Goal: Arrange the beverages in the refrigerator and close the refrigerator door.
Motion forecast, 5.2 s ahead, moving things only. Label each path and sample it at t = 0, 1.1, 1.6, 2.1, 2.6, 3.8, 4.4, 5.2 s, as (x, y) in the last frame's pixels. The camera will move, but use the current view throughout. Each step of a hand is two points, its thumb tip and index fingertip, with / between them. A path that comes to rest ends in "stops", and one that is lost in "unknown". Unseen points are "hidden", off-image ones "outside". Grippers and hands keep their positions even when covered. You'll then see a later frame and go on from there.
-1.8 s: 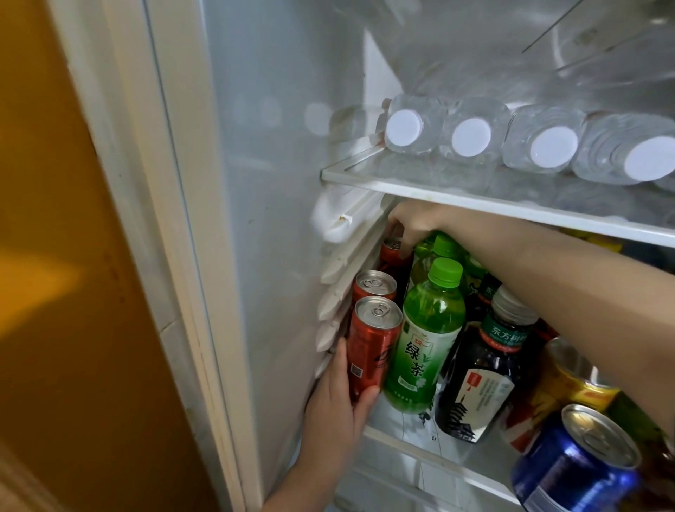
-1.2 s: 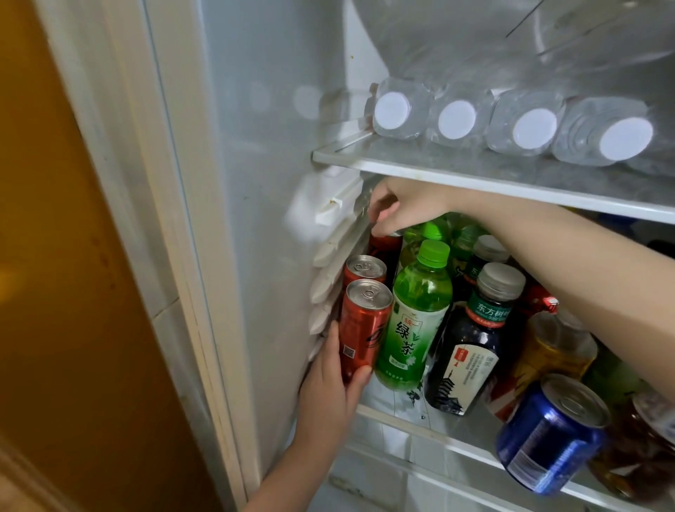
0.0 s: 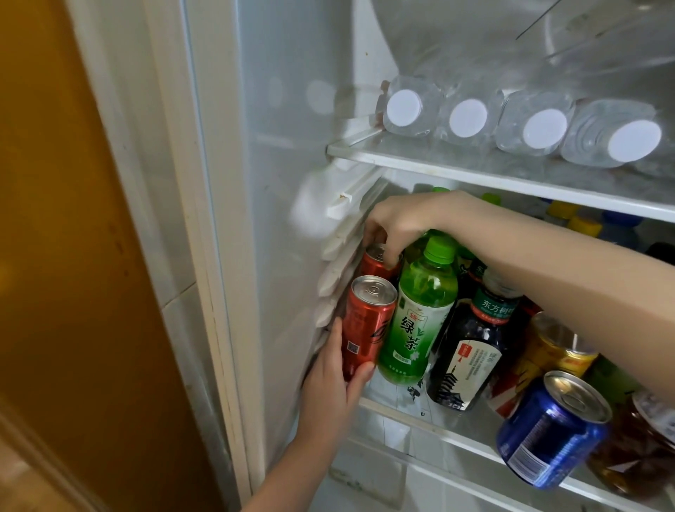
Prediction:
red cola can: (367, 324) (365, 325) (364, 325) (366, 314) (367, 312) (373, 298) stops
red cola can: (377, 264) (376, 260) (378, 258) (386, 248) stops
left hand: (374, 359)/(340, 312) (371, 363)/(347, 325) (368, 366)/(340, 321) (368, 355)/(343, 317) (355, 371)/(339, 330) (354, 383)/(356, 367) (359, 383)/(360, 369) (363, 364)/(362, 341)
right hand: (388, 267)/(370, 250) (381, 259)/(365, 235) (383, 257)/(366, 232) (371, 243)/(369, 235) (353, 283)/(389, 266) (361, 277)/(380, 248) (349, 244)/(389, 238) (394, 236)/(375, 218)

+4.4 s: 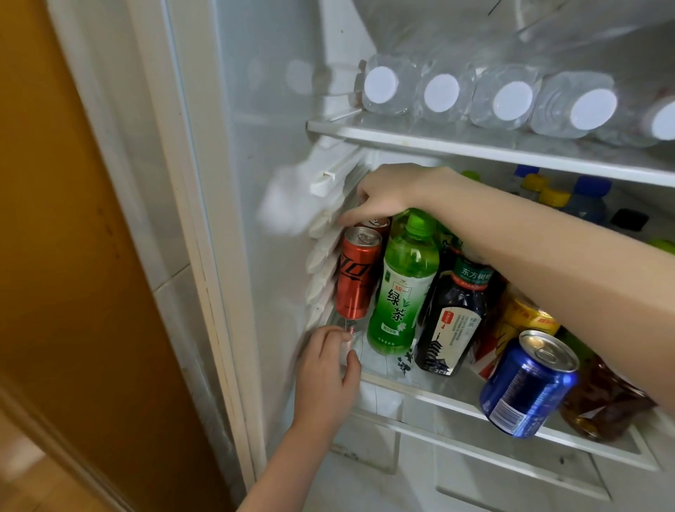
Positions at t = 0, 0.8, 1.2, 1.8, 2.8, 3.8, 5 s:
red cola can: (356, 272) (356, 272) (356, 272) (356, 272) (356, 272) (356, 273) (377, 261)
left hand: (350, 354)/(351, 341) (353, 337)/(352, 316) (356, 332)/(356, 321) (355, 333)/(356, 321) (355, 334)/(356, 323) (355, 336)/(354, 340) (400, 348)/(402, 333)
right hand: (334, 222)/(373, 215) (379, 215)/(359, 199) (379, 207)/(368, 193) (380, 207)/(369, 192) (379, 230)/(356, 213) (355, 258)/(353, 236) (418, 208)/(410, 197)

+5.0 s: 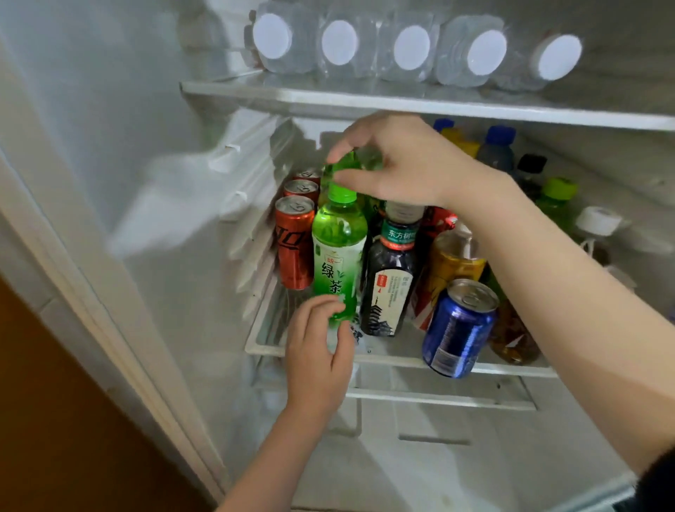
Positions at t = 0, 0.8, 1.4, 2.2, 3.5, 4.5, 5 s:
blue Pepsi can: (460, 328) (462, 319) (288, 294) (285, 292) (285, 277) (291, 270) (279, 269)
left hand: (341, 320)/(342, 305) (484, 354)/(437, 296) (323, 319)/(266, 278) (311, 310)/(260, 279) (305, 308)/(253, 292) (311, 268)/(295, 247) (350, 257)/(324, 206)
right hand: (335, 173)/(326, 162) (513, 336)/(502, 316) (448, 326)/(447, 317) (415, 343)/(408, 332) (412, 357)/(404, 356) (415, 343)/(407, 335) (362, 315)/(410, 291)

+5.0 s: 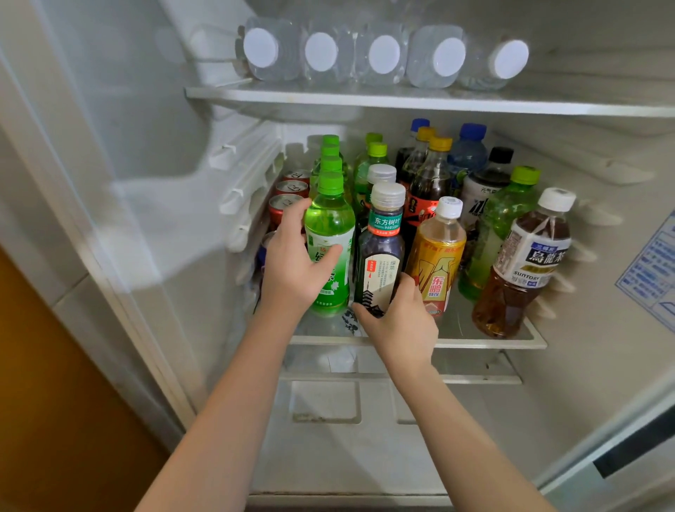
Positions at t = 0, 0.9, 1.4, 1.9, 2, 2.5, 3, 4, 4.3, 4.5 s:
left hand: (341, 247)/(314, 201) (331, 258)/(311, 226) (339, 293)/(330, 264) (331, 316)/(324, 294) (330, 318)/(322, 296) (340, 345)/(334, 328) (407, 482)/(411, 472) unknown
right hand: (355, 302)/(398, 278) (412, 295)/(455, 275) (409, 290)/(451, 266) (410, 291)/(454, 266) (410, 290)/(454, 268) (475, 392)/(492, 360) outside unknown

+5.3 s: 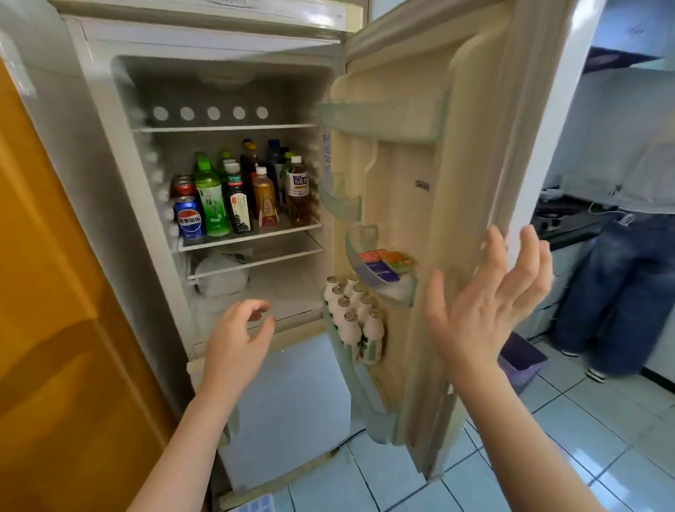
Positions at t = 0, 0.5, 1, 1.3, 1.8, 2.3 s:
white refrigerator door: (438, 227) (325, 235) (246, 208) (241, 174) (252, 159) (256, 156)
left hand: (270, 316)/(270, 303) (253, 336)/(254, 315) (225, 318)/(175, 280) (205, 281)/(131, 259) (195, 238)/(127, 229) (198, 257)/(140, 250)
right hand: (446, 271)/(495, 232) (335, 305)/(347, 258) (229, 278)/(216, 255) (245, 253)/(236, 224) (266, 230)/(254, 203) (260, 212)/(256, 191)

